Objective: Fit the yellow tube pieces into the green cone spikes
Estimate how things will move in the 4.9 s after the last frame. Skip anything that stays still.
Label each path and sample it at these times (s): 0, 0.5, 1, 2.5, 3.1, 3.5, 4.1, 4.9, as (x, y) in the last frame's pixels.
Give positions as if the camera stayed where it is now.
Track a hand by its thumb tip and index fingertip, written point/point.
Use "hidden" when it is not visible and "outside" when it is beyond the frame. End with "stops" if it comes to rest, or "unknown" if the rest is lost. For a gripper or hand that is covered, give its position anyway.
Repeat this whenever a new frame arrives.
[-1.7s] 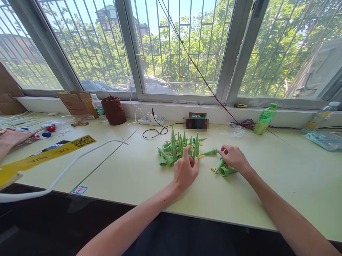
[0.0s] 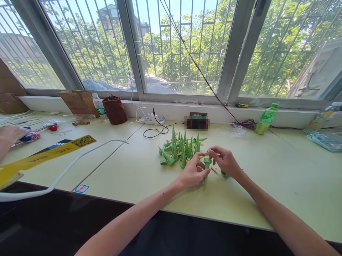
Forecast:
green cone spike: (207, 167) (205, 166) (206, 167) (205, 163) (203, 163) (199, 164) (196, 159) (194, 150)
left hand: (212, 169)/(208, 157) (209, 168)/(206, 156) (209, 170)/(207, 157) (207, 168)/(207, 158) (205, 167)/(205, 157) (202, 166)/(202, 158) (197, 165)/(200, 157) (200, 155)/(195, 149)
right hand: (209, 152)/(208, 155) (211, 166)/(209, 165) (211, 165)/(206, 162) (209, 150)/(204, 150) (207, 152)/(201, 149) (206, 150)/(200, 146) (205, 150)/(201, 149) (205, 152)/(202, 150)

